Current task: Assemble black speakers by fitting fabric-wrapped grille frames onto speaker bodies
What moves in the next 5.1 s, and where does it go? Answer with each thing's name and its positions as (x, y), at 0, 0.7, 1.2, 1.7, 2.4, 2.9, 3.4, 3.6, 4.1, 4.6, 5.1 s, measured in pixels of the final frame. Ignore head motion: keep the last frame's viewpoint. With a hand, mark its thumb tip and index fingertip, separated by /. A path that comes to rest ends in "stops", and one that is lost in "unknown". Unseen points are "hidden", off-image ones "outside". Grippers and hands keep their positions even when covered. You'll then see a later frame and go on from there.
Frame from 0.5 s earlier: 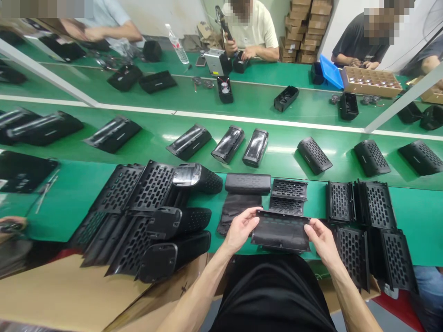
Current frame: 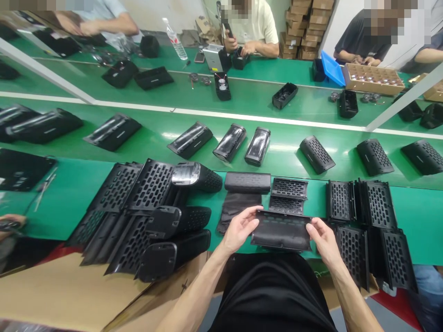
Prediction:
fabric-wrapped black grille frame: (281, 231) (275, 238) (244, 208) (256, 207) (276, 206) (275, 208) hidden hidden hidden hidden hidden
black speaker body: (258, 146) (258, 146) (269, 137) (284, 127) (285, 222) (264, 218) (258, 211) (248, 205) (272, 219) (278, 212) (276, 198)
left hand: (259, 220)/(262, 208) (267, 204)/(278, 227) (231, 198)/(254, 204) unknown
right hand: (307, 224)/(308, 227) (298, 215)/(294, 219) unknown

